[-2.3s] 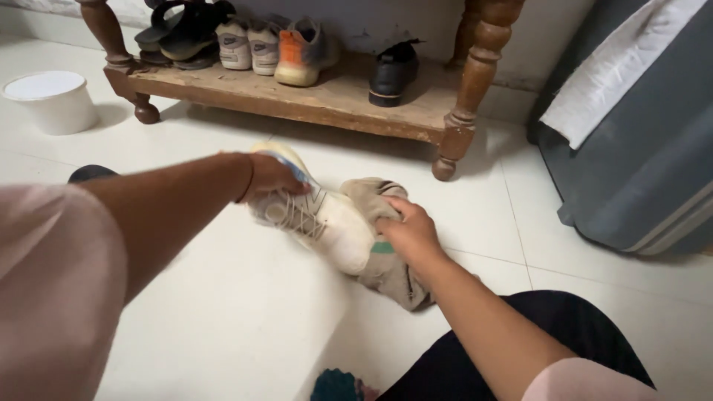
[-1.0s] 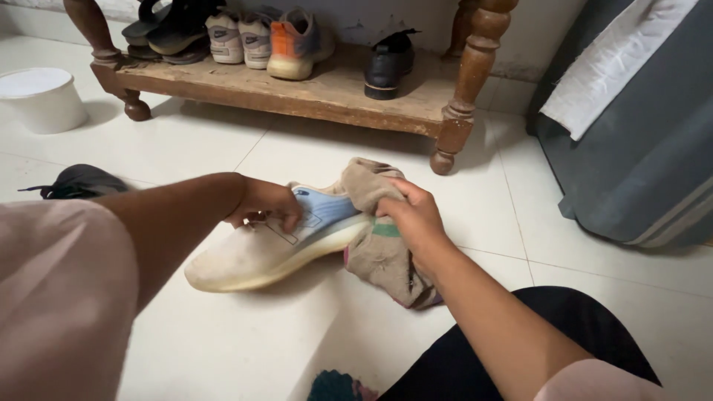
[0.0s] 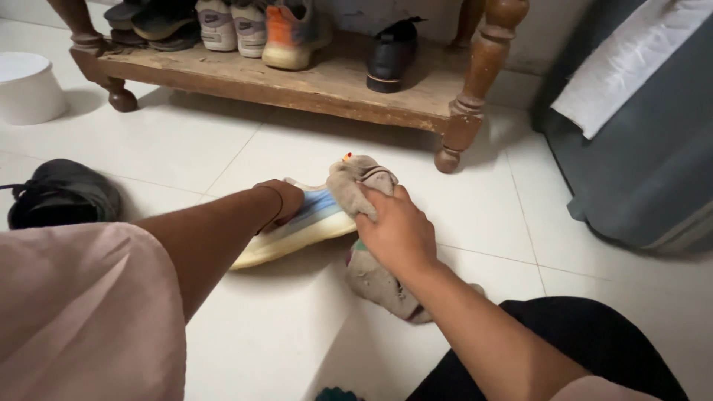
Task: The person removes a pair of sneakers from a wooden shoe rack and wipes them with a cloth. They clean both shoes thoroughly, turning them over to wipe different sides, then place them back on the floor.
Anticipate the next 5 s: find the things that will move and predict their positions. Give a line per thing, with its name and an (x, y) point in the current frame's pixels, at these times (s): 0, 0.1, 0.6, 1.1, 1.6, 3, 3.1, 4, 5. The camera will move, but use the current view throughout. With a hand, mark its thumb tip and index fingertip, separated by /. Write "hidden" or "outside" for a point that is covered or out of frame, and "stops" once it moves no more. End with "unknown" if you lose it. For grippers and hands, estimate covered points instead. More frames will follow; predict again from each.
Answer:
white sneaker with blue side and orange heel: (306, 226) (308, 224) (314, 224) (320, 229) (317, 239) (285, 187) (289, 183) (283, 101) (245, 95)
beige striped cloth: (379, 245) (380, 244) (396, 233) (404, 257) (394, 257) (379, 243) (380, 235) (399, 129) (329, 80)
left hand: (283, 218)/(285, 224) (285, 215)/(287, 221) (295, 204)/(292, 215) (301, 210)/(296, 202) (308, 217)/(301, 203) (339, 182)/(335, 187) (334, 189)/(326, 177) outside/(259, 1) (241, 15)/(242, 11)
right hand: (358, 220)/(360, 185) (363, 212)/(366, 185) (386, 180)/(394, 164) (395, 213)/(398, 216) (372, 211)/(387, 207) (358, 209)/(374, 172) (360, 196)/(372, 160) (380, 33)/outside outside

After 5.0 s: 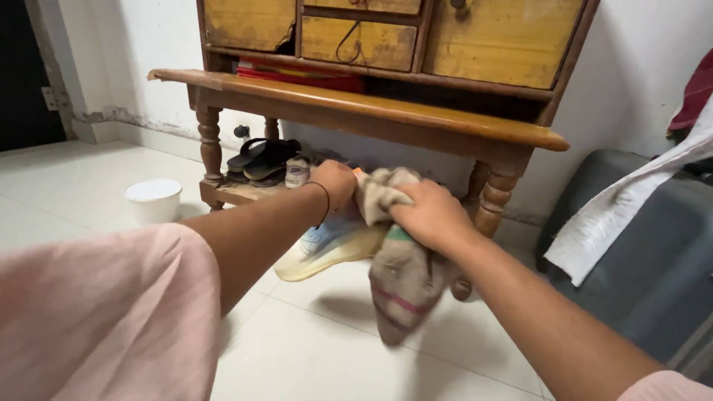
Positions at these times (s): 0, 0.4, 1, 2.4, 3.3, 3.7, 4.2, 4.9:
white sneaker with blue side and orange heel: (329, 243) (335, 263) (329, 290) (347, 370) (344, 345) (351, 343) (340, 335) (337, 356)
beige striped cloth: (401, 254) (436, 318) (434, 357) (402, 377) (396, 373) (397, 384) (398, 384) (404, 386)
left hand: (339, 195)/(338, 191) (363, 205)/(355, 216) (370, 241)/(361, 239) outside/(342, 334) (348, 374)/(351, 321) (350, 378)/(339, 316) (370, 350)/(315, 295) (341, 328)/(336, 316)
right hand: (391, 209)/(387, 199) (425, 263)/(415, 253) (425, 294)/(420, 290) (381, 347)/(384, 315) (375, 343)/(383, 324) (372, 370)/(379, 352) (387, 350)/(394, 330) (391, 356)/(401, 325)

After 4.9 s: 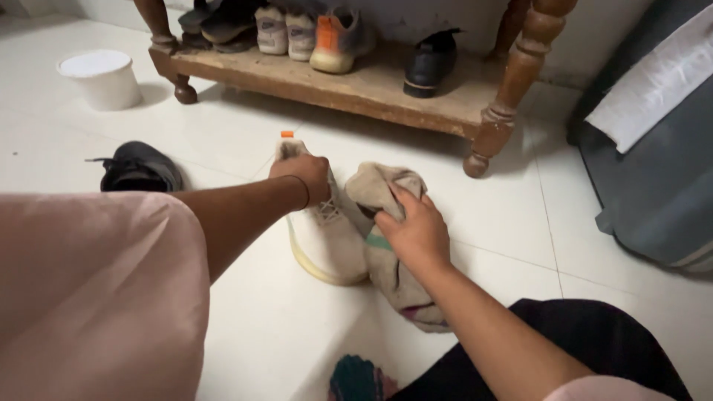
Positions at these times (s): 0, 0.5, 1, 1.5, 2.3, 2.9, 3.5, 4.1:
white sneaker with blue side and orange heel: (323, 221) (329, 230) (347, 221) (337, 222) (339, 215) (296, 213) (219, 184) (167, 169)
beige striped cloth: (396, 245) (405, 214) (433, 254) (405, 260) (421, 259) (448, 207) stops
black lace-up shoe: (140, 170) (140, 170) (140, 170) (140, 170) (140, 170) (140, 170) (139, 181) (105, 166)
left hand: (325, 192)/(319, 180) (350, 186)/(338, 187) (345, 209)/(338, 195) (339, 207)/(342, 195) (339, 196)/(340, 190) (320, 178)/(315, 183) (198, 193)/(161, 192) (173, 195)/(163, 191)
right hand: (380, 216)/(392, 183) (385, 187)/(400, 138) (418, 229)/(422, 212) (374, 253)/(373, 223) (390, 244)/(392, 217) (316, 200)/(337, 204) (267, 185)/(270, 167) (225, 172)/(225, 149)

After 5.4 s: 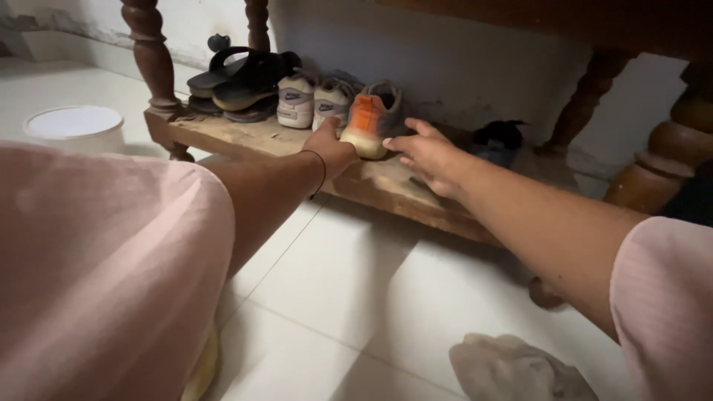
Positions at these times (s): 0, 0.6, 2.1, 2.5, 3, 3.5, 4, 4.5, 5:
white sneaker with blue side and orange heel: (373, 120) (381, 114) (359, 265) (359, 314) (360, 326) (366, 345) (351, 343) (346, 339) (365, 330)
beige striped cloth: (518, 371) (518, 371) (518, 371) (518, 371) outside outside outside outside outside
left hand: (356, 161)/(347, 130) (379, 139)/(370, 136) (311, 269)/(315, 268) (321, 300)/(309, 302) (359, 341)/(352, 347) (382, 340)/(381, 344) (404, 348)/(369, 337) (375, 336)/(367, 310) (383, 344)/(370, 317)
right hand: (386, 144)/(406, 124) (387, 147)/(390, 135) (391, 291)/(388, 316) (417, 369)/(415, 360) outside/(469, 341) (510, 343)/(536, 296) outside/(433, 361) outside/(419, 371) outside/(495, 365)

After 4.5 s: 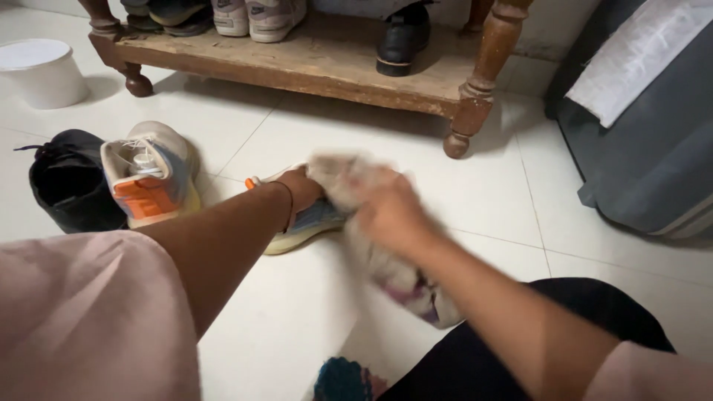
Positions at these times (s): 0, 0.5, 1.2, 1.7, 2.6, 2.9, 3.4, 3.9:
white sneaker with blue side and orange heel: (312, 215) (327, 205) (328, 211) (309, 177) (287, 205) (294, 205) (296, 197) (299, 201)
beige striped cloth: (384, 243) (431, 243) (432, 242) (399, 217) (356, 222) (375, 221) (406, 219) (371, 225)
left hand: (325, 191)/(319, 178) (331, 195)/(322, 182) (330, 201)/(319, 191) (289, 205)/(310, 175) (295, 204)/(293, 211) (297, 199)/(293, 215) (296, 188)/(291, 208) (300, 191)/(294, 210)
right hand: (368, 207)/(342, 179) (417, 214)/(405, 179) (425, 214)/(419, 187) (397, 194)/(388, 145) (336, 203)/(309, 151) (366, 228)/(335, 184) (394, 183)/(387, 147) (371, 213)/(353, 172)

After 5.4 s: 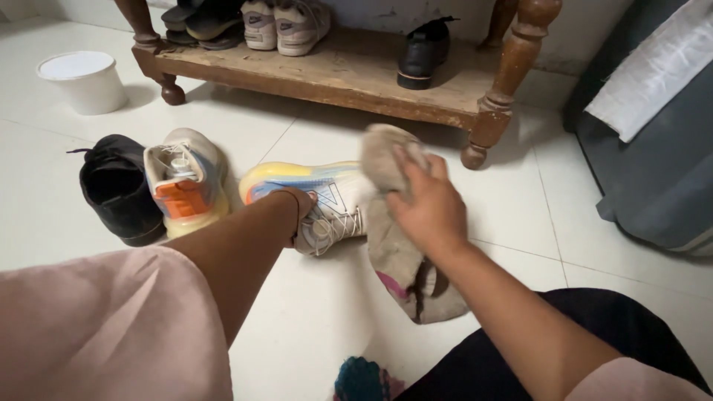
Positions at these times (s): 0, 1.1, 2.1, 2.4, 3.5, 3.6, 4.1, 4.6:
white sneaker with blue side and orange heel: (317, 200) (322, 195) (308, 226) (304, 239) (317, 236) (319, 231) (313, 242) (326, 231)
beige striped cloth: (407, 228) (409, 295) (391, 240) (380, 256) (396, 245) (398, 230) (378, 258) (399, 240)
left hand: (321, 208)/(311, 223) (353, 201)/(325, 152) (310, 225)/(325, 188) (309, 251)/(320, 201) (314, 244)/(309, 216) (315, 244)/(310, 217) (319, 241)/(309, 218) (316, 234)/(308, 221)
right hand: (389, 198)/(402, 158) (383, 251)/(378, 258) (400, 190)/(400, 171) (378, 220)/(372, 182) (378, 188)/(367, 178) (384, 173)/(381, 165) (352, 214)/(339, 196) (381, 178)/(374, 163)

